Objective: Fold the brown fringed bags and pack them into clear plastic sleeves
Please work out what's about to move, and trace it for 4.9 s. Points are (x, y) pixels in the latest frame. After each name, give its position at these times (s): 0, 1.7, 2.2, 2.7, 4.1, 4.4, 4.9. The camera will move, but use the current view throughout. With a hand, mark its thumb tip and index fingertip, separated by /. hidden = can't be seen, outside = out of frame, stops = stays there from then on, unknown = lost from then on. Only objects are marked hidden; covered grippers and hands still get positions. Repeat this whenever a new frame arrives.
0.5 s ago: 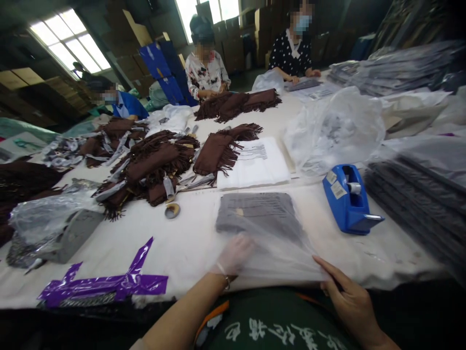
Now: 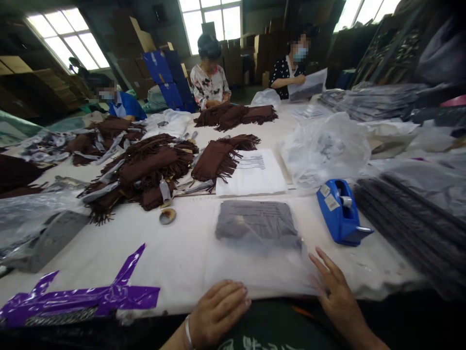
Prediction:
clear plastic sleeve: (259, 243) (280, 179) (280, 179) (280, 179) (265, 234) (261, 239) (265, 241)
small translucent white packet: hidden hidden (338, 141) (290, 228) (276, 221) (258, 223) (266, 232)
right hand: (317, 282)/(312, 260) (323, 140)/(325, 140) (337, 132)/(335, 135) (281, 212)/(283, 213) (261, 223)/(263, 210) (260, 253)/(256, 232) (319, 314)/(309, 293)

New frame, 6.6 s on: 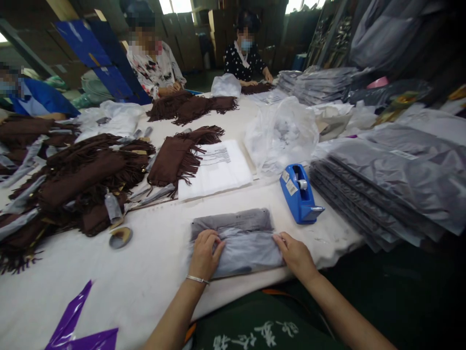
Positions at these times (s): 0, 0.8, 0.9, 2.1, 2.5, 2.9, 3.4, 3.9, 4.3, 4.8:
clear plastic sleeve: (234, 243) (234, 243) (233, 242) (231, 246) (229, 245) (233, 246) (232, 246) (229, 245) (233, 248) (228, 231)
folded brown fringed bag: (234, 240) (237, 242) (236, 241) (223, 244) (218, 243) (220, 247) (217, 248) (214, 247) (217, 254) (211, 240)
left hand: (224, 244)/(222, 244) (224, 242)/(220, 243) (224, 242)/(219, 244) (218, 241)/(217, 244) (218, 242)/(218, 244) (209, 246)/(207, 241) (197, 246)/(195, 250) (192, 247)/(191, 246) (196, 256)/(199, 257) (184, 238)/(188, 223)
right hand: (276, 238)/(279, 245) (330, 200)/(319, 200) (322, 202)/(314, 203) (253, 236)/(240, 214) (247, 228)/(236, 206) (246, 213)/(243, 208) (205, 252)/(207, 242) (206, 235)/(199, 219) (237, 277)/(219, 258) (247, 205)/(241, 206)

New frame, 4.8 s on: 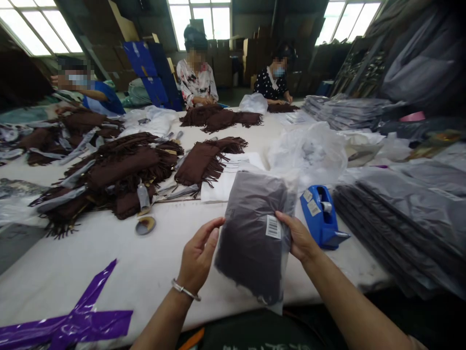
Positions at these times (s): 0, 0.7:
left hand: (219, 233)/(222, 221) (260, 241)/(261, 225)
right hand: (274, 215)/(267, 216) (259, 233)/(260, 217)

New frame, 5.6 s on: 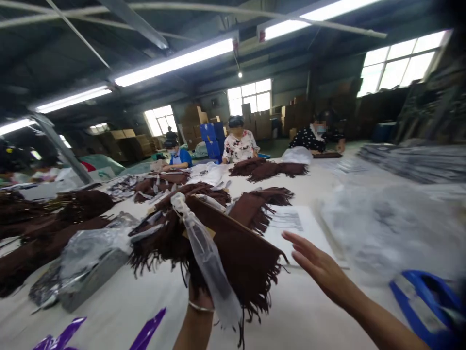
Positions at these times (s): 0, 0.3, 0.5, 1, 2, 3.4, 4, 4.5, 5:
right hand: (296, 263)/(285, 243) (334, 331)/(330, 331) outside (393, 348)/(375, 344) outside (374, 322)/(358, 308) (362, 306)/(351, 290) outside outside

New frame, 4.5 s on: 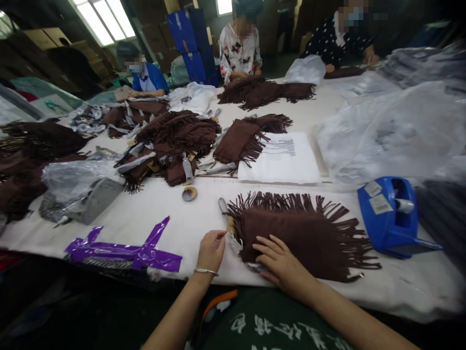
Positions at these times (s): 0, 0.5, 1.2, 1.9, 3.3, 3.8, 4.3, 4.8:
brown fringed bag with tag and wrapped strap: (295, 238) (299, 238) (294, 245) (299, 252) (294, 241) (296, 245) (297, 242) (294, 240)
left hand: (224, 236)/(226, 233) (228, 213)/(225, 219) (198, 256)/(196, 262) (255, 283)/(261, 302) (205, 246)/(200, 254) (269, 270)/(263, 273) (239, 245)/(239, 250) (239, 256)/(241, 263)
right hand: (261, 280)/(256, 268) (236, 238)/(240, 232) (251, 235)/(247, 223) (265, 268)/(255, 246) (280, 266)/(258, 252) (268, 273)/(263, 256) (261, 253)/(258, 240) (263, 267)/(258, 246)

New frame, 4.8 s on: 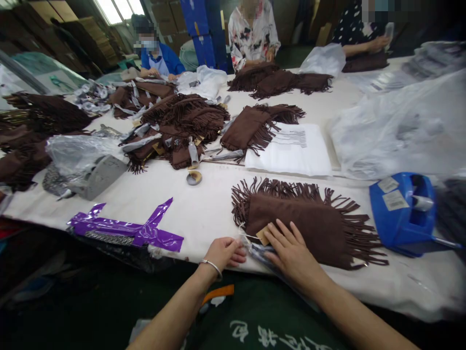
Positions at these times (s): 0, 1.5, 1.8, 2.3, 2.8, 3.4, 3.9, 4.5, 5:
brown fringed bag with tag and wrapped strap: (302, 227) (303, 222) (301, 222) (309, 222) (304, 214) (311, 215) (301, 209) (308, 217) (296, 220)
left hand: (243, 239)/(244, 247) (244, 218)/(259, 222) (247, 202)/(251, 199) (282, 222)/(274, 201) (319, 251)/(341, 234) (318, 248)/(348, 244) (307, 240)/(332, 237) (249, 206)/(248, 202) (254, 183)/(261, 194)
right hand: (267, 252)/(263, 231) (283, 243)/(263, 231) (284, 245)/(262, 233) (282, 254)/(266, 240) (390, 267)/(367, 250) (393, 221)/(352, 204) (314, 219)/(318, 199) (396, 249)/(375, 240) (338, 190)/(325, 201)

